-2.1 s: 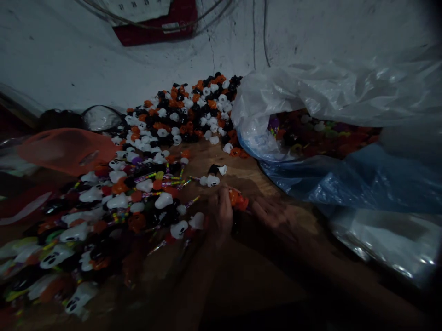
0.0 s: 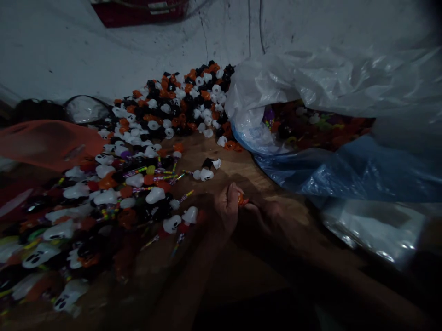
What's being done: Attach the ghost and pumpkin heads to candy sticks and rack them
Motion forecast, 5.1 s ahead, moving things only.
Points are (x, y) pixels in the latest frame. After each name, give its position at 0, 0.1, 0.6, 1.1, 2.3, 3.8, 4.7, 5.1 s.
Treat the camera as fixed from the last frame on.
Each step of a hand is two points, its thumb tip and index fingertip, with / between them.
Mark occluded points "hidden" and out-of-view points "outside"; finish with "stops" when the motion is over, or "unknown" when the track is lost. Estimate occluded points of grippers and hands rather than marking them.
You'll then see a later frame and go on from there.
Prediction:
candy stick with orange-red cap: (249, 202) (249, 204) (254, 203) (259, 202) (261, 203) (256, 206) (257, 208) (255, 211)
black toy head: hidden hidden (235, 215) (233, 221) hidden (240, 222) (244, 221) hidden
left hand: (232, 185)/(244, 197) (235, 185)/(246, 197) (235, 181)/(243, 192) (236, 182)/(239, 193) (252, 198)/(251, 202) (242, 185)/(249, 188) (242, 186)/(251, 194) (240, 188)/(252, 202)
right hand: (251, 204)/(249, 216) (248, 205)/(255, 222) (259, 204)/(256, 208) (264, 206)/(261, 197) (264, 211)/(262, 207) (262, 215)/(252, 198) (266, 217)/(260, 216) (265, 229)/(256, 221)

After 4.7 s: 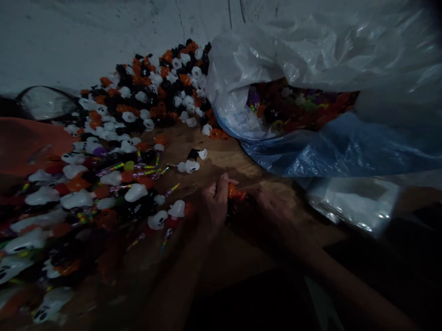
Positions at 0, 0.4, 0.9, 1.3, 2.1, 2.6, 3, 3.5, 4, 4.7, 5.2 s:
orange pumpkin head: (232, 191) (232, 193) (234, 192) (235, 194) (238, 196) (242, 200) (244, 200) hidden hidden (229, 195) (234, 196)
candy stick with orange-red cap: (244, 196) (242, 198) (246, 195) (244, 196) (246, 200) (248, 203) (251, 205) (245, 199) (248, 201) stops
left hand: (227, 174)/(237, 182) (225, 177)/(239, 190) (230, 178)/(241, 190) (233, 179)/(237, 190) (231, 180)/(241, 196) (235, 183)/(244, 198) (236, 184)/(246, 196) (235, 181)/(240, 197) (238, 184)/(246, 199) (240, 191)/(244, 189) (232, 186)/(236, 193)
right hand: (253, 203)/(247, 203) (251, 216)/(243, 208) (254, 205)/(248, 202) (252, 209)/(248, 207) (256, 214)/(243, 209) (247, 205)/(249, 215) (252, 201)/(254, 213) (254, 214)/(250, 209) (250, 202)/(251, 215) (253, 205)/(245, 205) (255, 200)/(262, 215)

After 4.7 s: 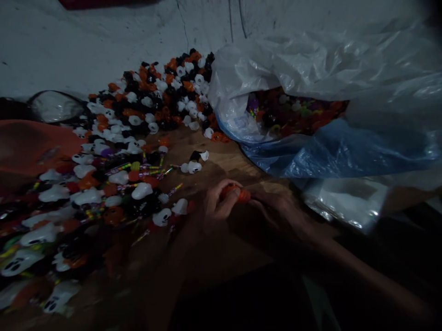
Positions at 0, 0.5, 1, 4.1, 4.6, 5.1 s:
orange pumpkin head: (230, 193) (234, 194) (236, 194) hidden (174, 147) (174, 147)
candy stick with orange-red cap: (247, 197) (247, 197) (249, 194) hidden (163, 145) (163, 145)
black toy head: hidden hidden (215, 218) hidden (230, 184) (224, 187)
candy stick with yellow cap: hidden hidden hidden hidden (247, 173) (238, 187)
candy stick with red cap: hidden hidden hidden hidden (277, 159) (264, 190)
right hand: (252, 202)/(244, 203) (253, 198)/(260, 212) (257, 195)/(252, 199) unknown

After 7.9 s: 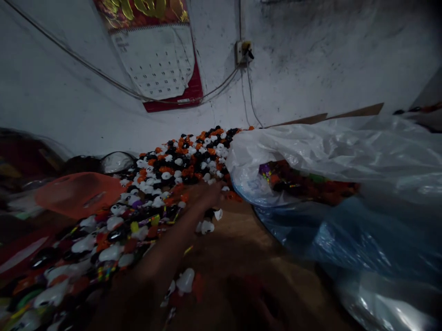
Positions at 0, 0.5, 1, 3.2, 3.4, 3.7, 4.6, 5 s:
candy stick with red cap: (253, 287) (255, 274) (255, 259) hidden hidden hidden hidden hidden
black toy head: hidden hidden hidden hidden hidden hidden (217, 222) (237, 238)
candy stick with black cap: hidden hidden hidden hidden hidden (277, 190) (241, 228) (261, 229)
left hand: (226, 194)/(228, 189) (229, 195)/(224, 191) (239, 229)/(242, 248) (200, 174)/(199, 175) (211, 170)/(208, 170) (227, 181)/(225, 178) (217, 206)/(221, 214) (237, 216)/(243, 234)
right hand: (253, 292)/(251, 283) (268, 285)/(251, 275) (267, 268)/(261, 261) (281, 190)/(283, 186) unknown

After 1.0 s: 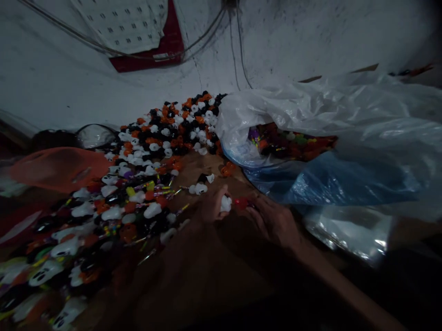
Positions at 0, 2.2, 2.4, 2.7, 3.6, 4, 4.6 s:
black toy head: hidden hidden hidden hidden (208, 179) (226, 191) (226, 192)
candy stick with black cap: hidden hidden hidden (263, 153) (229, 182) (246, 179) (242, 188)
left hand: (228, 184)/(230, 199) (189, 142)/(188, 143) (200, 139)/(197, 139) (216, 149)/(215, 146) (207, 166)/(211, 174) (225, 173)/(231, 188) (226, 177)/(229, 186)
right hand: (251, 208)/(246, 205) (267, 153)/(269, 149) unknown

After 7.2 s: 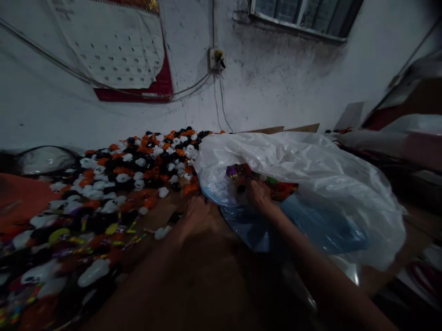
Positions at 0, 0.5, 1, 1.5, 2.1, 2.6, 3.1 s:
orange pumpkin head: hidden hidden (195, 218) (203, 241) (206, 248) (214, 252) (217, 258)
orange pumpkin head: hidden hidden (187, 234) (191, 266) (197, 271) (205, 273) (208, 280)
candy stick with black cap: hidden hidden (227, 229) (221, 244) (228, 243) (231, 246) (229, 259)
left hand: (210, 198)/(208, 199) (218, 202)/(214, 200) (196, 209)/(202, 216) (200, 231)/(207, 244) (203, 239)/(211, 247) (212, 240)/(218, 253) (218, 247)/(222, 255)
right hand: (245, 188)/(246, 187) (245, 187)/(244, 182) (232, 235)/(230, 236) (230, 256)/(227, 255) (238, 254)/(232, 254) (238, 255)/(233, 245) (237, 266)/(236, 264)

